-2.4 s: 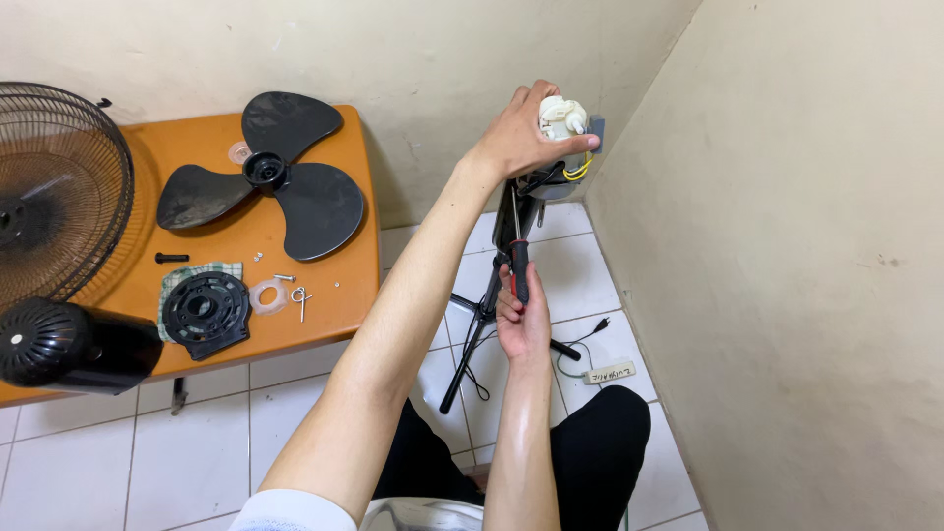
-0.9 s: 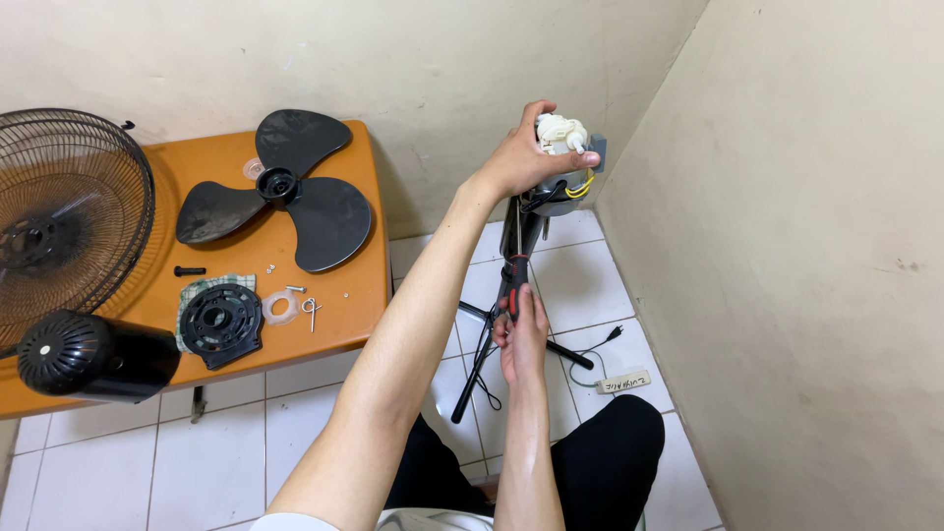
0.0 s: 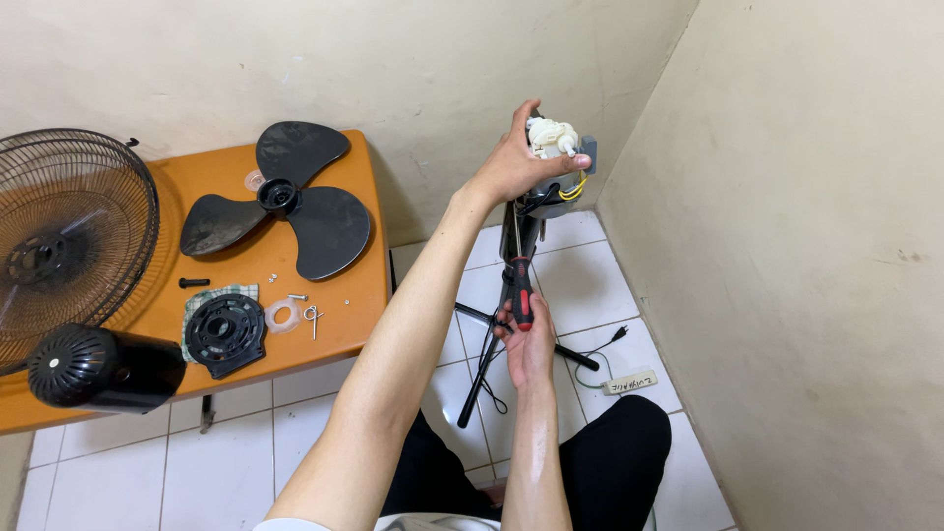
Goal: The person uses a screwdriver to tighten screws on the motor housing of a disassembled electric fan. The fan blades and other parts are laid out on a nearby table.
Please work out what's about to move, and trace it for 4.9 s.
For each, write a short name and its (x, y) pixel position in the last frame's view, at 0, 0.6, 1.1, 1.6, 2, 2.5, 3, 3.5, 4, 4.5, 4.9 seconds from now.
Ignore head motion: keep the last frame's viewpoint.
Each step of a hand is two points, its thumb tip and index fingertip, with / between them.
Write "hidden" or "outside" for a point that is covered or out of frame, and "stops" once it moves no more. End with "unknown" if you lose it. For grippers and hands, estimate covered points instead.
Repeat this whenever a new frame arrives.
red and black screwdriver: (521, 268) (524, 269) (520, 269) (521, 270) (522, 271) (523, 276) (524, 279) (524, 290) stops
left hand: (585, 168)/(531, 100) (584, 170)/(532, 112) (583, 168)/(532, 112) (581, 170)/(537, 120) (581, 170)/(533, 119) (581, 173)/(533, 123) (581, 177)/(539, 134) (581, 187)/(539, 141) (579, 190)/(537, 150) stops
right hand: (538, 296)/(524, 292) (533, 290)/(518, 291) (525, 298)/(516, 294) (534, 304)/(525, 291) (515, 306)/(516, 301) (519, 302)/(518, 302) (543, 308)/(526, 313) (536, 311)/(521, 321) (521, 322)/(523, 311) (542, 320)/(529, 316) (535, 320)/(522, 314)

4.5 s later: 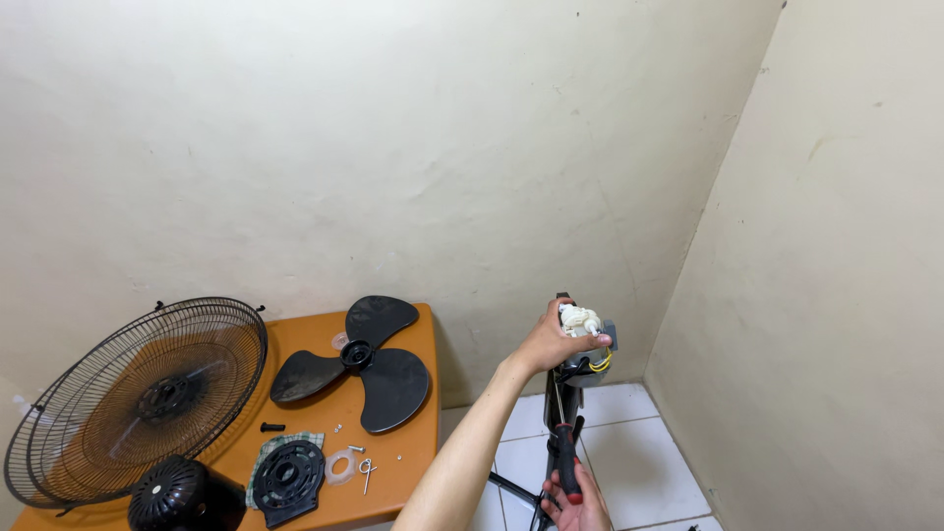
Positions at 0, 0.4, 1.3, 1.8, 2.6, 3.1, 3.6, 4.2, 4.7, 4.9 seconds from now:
red and black screwdriver: (565, 435) (563, 438) (561, 436) (565, 425) (567, 415) (557, 413) stops
left hand: (606, 345)/(571, 308) (606, 346)/(569, 306) (606, 345)/(570, 307) (604, 335)/(570, 295) (605, 331)/(566, 287) (603, 328)/(568, 284) (603, 328)/(569, 282) (602, 326)/(570, 283) (599, 335)/(561, 264) (573, 328)/(539, 262)
right hand: (583, 466)/(570, 460) (575, 465)/(562, 457) (569, 469)/(567, 460) (578, 462)/(570, 457) (578, 451)/(580, 440) (561, 451)/(573, 435) (546, 447)/(565, 434) (548, 443)/(555, 427) stops

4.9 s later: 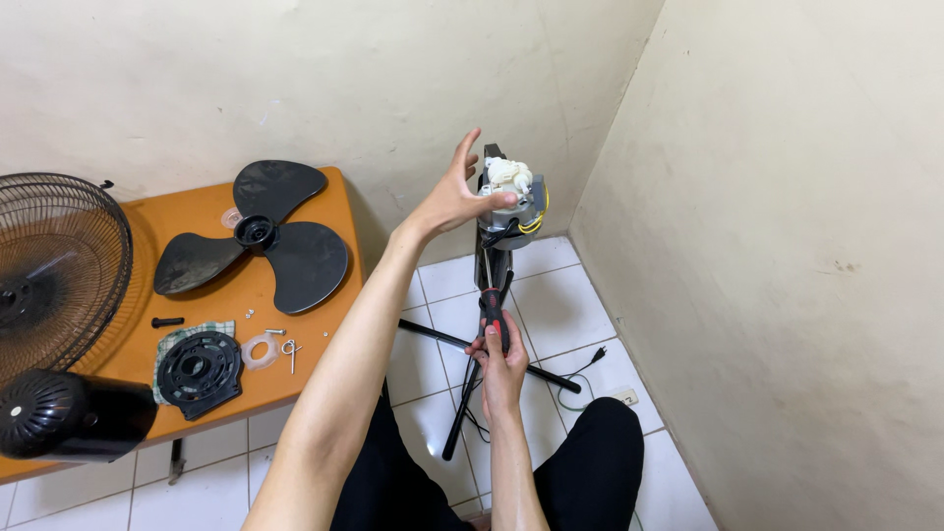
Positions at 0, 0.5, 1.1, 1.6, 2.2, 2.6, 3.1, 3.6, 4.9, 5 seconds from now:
red and black screwdriver: (491, 298) (501, 299) (520, 311) (511, 310) (494, 300) stops
left hand: (514, 202)/(472, 130) (477, 234)/(476, 228) (479, 237)/(475, 233) (476, 239)/(476, 239) (474, 244)/(480, 233) (472, 246)/(478, 235) (473, 246)/(479, 236) (472, 245)/(478, 234) (467, 250)/(479, 235) (465, 251)/(478, 235)
right hand: (490, 327)/(499, 310) (508, 333)/(512, 315) (530, 345)/(532, 324) (519, 343)/(524, 324) (490, 329)/(503, 313) (484, 331)/(500, 316) (491, 323)/(493, 315) (476, 326)/(494, 315) (483, 326)/(505, 311) (482, 332)/(500, 313)

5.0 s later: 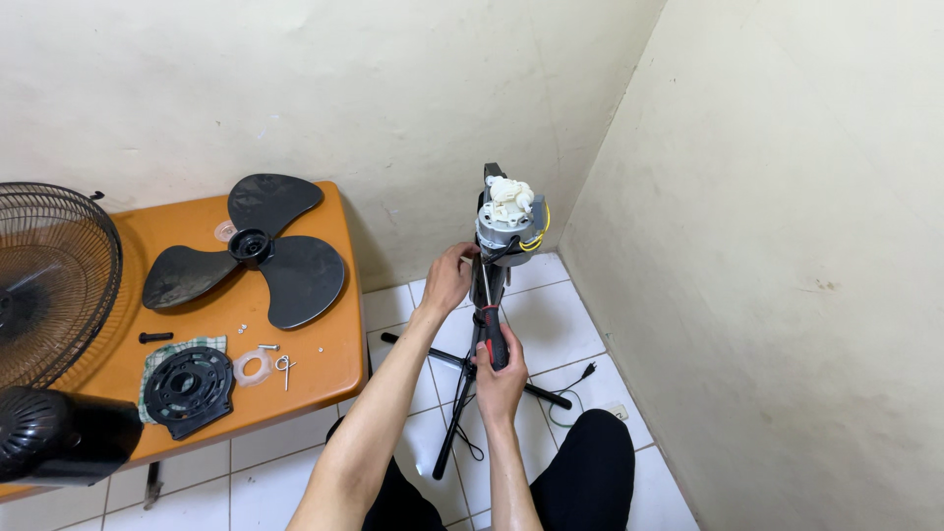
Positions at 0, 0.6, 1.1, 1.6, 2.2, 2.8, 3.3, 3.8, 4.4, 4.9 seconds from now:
red and black screwdriver: (490, 313) (491, 318) (475, 326) (441, 335) (437, 334) (482, 342) (529, 337) (523, 321) (513, 316) (516, 315)
small silver screw: hidden (474, 253) (444, 262) (332, 309) (332, 325) (332, 340) stops
left hand: (461, 264)/(474, 248) (460, 263)/(469, 252) (443, 258)/(448, 266) (340, 310)/(336, 309) (336, 349)/(330, 346) (423, 328)/(414, 306) (483, 281)/(467, 256) (488, 245)/(478, 222) (474, 243)/(471, 217) (536, 222)/(508, 158)
right hand: (480, 345)/(498, 326) (483, 351)/(500, 330) (479, 361)/(490, 335) (454, 365)/(455, 343) (440, 361)/(436, 341) (487, 365)/(484, 352) (530, 353)/(531, 349) (525, 340)/(526, 337) (512, 335)/(518, 333) (524, 328)/(522, 329)

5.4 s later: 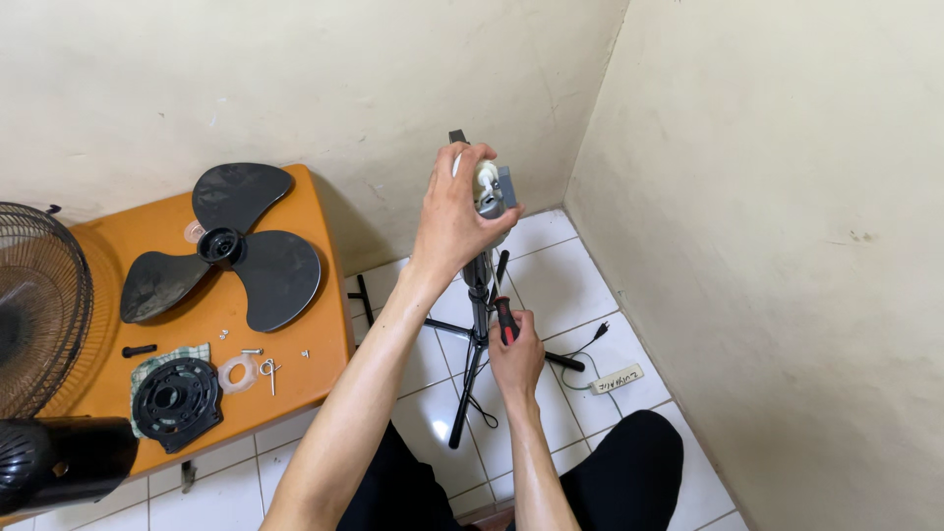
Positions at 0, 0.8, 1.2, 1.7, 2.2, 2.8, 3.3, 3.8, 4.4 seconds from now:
right hand: (497, 325)/(511, 321) (498, 319)/(511, 315) (507, 309)/(500, 315) (495, 317)/(509, 308) (493, 313)/(507, 309) (508, 309)/(503, 313) (499, 306)/(512, 302) (514, 303)/(501, 306) (490, 313)/(507, 298)

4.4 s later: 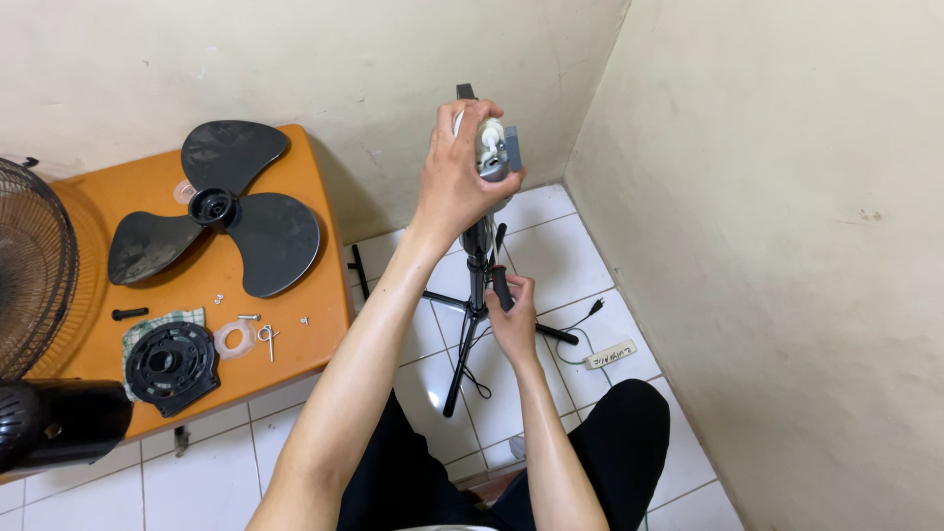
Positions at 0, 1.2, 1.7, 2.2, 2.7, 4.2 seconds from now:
right hand: (489, 290)/(507, 276) (515, 295)/(497, 296) (491, 305)/(506, 290) (514, 293)/(497, 286) (496, 293)/(493, 296) (504, 291)/(494, 291)

